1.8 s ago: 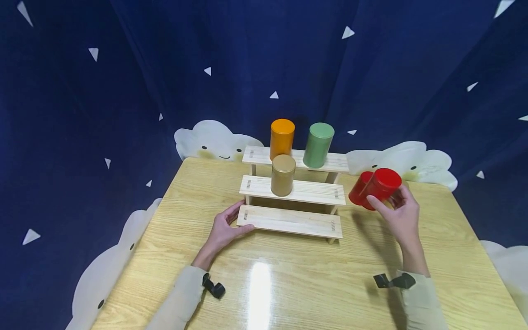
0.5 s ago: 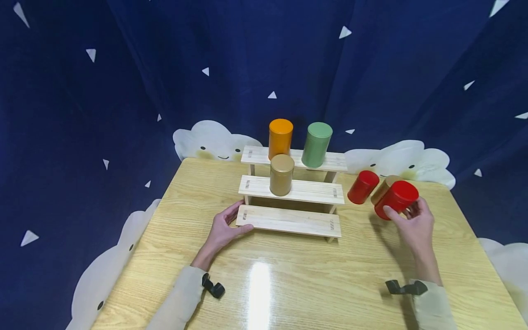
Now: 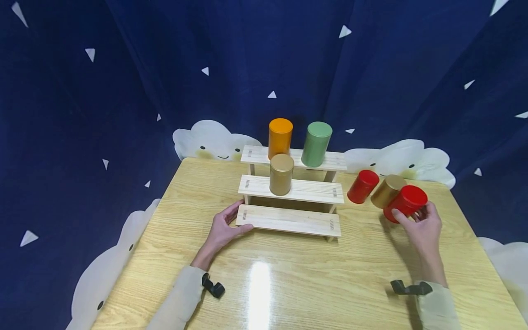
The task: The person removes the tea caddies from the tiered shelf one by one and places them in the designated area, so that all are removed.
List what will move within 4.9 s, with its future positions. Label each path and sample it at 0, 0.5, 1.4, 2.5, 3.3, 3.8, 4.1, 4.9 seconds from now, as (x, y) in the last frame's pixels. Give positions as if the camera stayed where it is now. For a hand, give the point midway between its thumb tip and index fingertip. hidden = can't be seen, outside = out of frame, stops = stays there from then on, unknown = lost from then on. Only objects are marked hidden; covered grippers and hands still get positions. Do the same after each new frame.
red tea caddy: (405, 204) (409, 206) (414, 200) stops
right hand: (406, 202) (410, 205) (413, 200) (414, 196) (419, 209) (411, 212) (397, 207) (368, 201)

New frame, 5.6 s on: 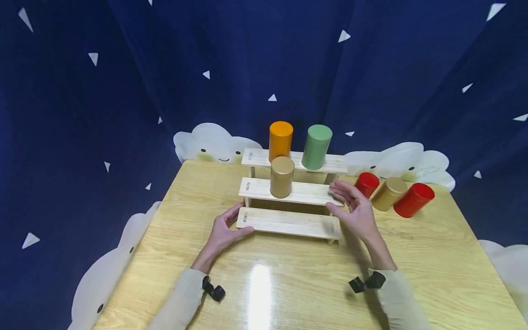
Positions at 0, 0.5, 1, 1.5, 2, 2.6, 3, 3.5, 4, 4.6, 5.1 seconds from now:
gold tea caddy: (281, 177) (281, 177) (281, 177) (281, 177) (280, 178) (279, 179) (282, 180) (290, 180) (303, 182) (321, 183) (339, 184)
right hand: (334, 194) (310, 191) (294, 184) (286, 179) (283, 180) (280, 179) (284, 180) (291, 181) (303, 182) (321, 184) (339, 186)

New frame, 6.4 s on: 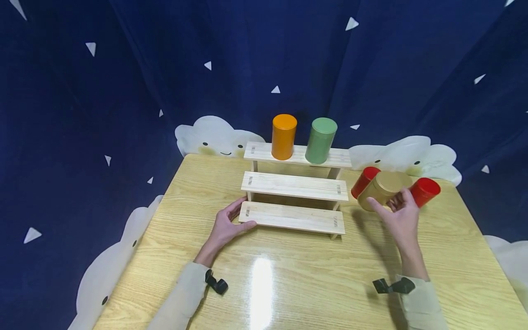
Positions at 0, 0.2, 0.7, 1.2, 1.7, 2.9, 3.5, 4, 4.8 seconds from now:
gold tea caddy: (379, 191) (377, 194) (375, 199) (372, 203) stops
right hand: (379, 191) (377, 194) (376, 200) (373, 204) (373, 204) (380, 199) (382, 182) (356, 169) (332, 151)

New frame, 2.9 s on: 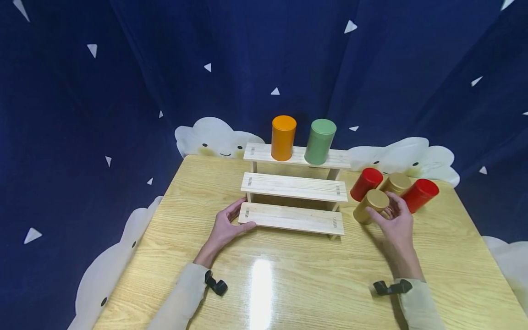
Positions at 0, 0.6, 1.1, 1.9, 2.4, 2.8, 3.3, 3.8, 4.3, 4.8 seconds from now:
right hand: (379, 200) (380, 183) (355, 170) (332, 152) (326, 145) (324, 141) (323, 140) (323, 139) (325, 140) (327, 142)

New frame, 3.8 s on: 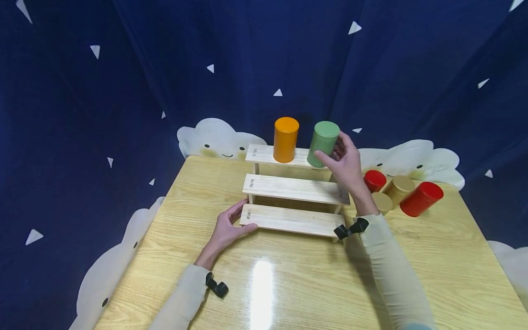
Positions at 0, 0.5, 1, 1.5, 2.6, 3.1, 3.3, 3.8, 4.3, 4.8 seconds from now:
green tea caddy: (323, 144) (325, 145) (327, 146) (333, 148) (358, 165) (375, 173) (382, 176) (395, 181) (407, 187) (422, 194)
right hand: (326, 141) (328, 142) (330, 143) (336, 146) (361, 163) (378, 171) (384, 174) (397, 180) (410, 186) (423, 193)

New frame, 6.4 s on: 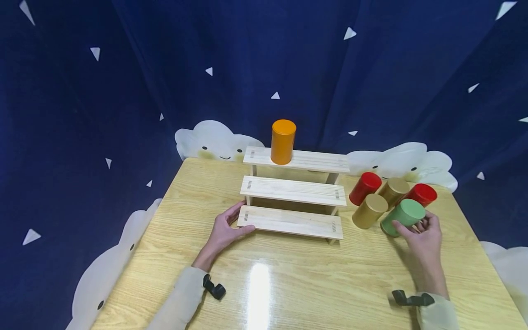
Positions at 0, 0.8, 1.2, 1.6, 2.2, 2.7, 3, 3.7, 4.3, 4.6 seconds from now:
right hand: (407, 216) (400, 216) (405, 213) (413, 201) (388, 179) (349, 160) (329, 151) (297, 145) (285, 141) (286, 140)

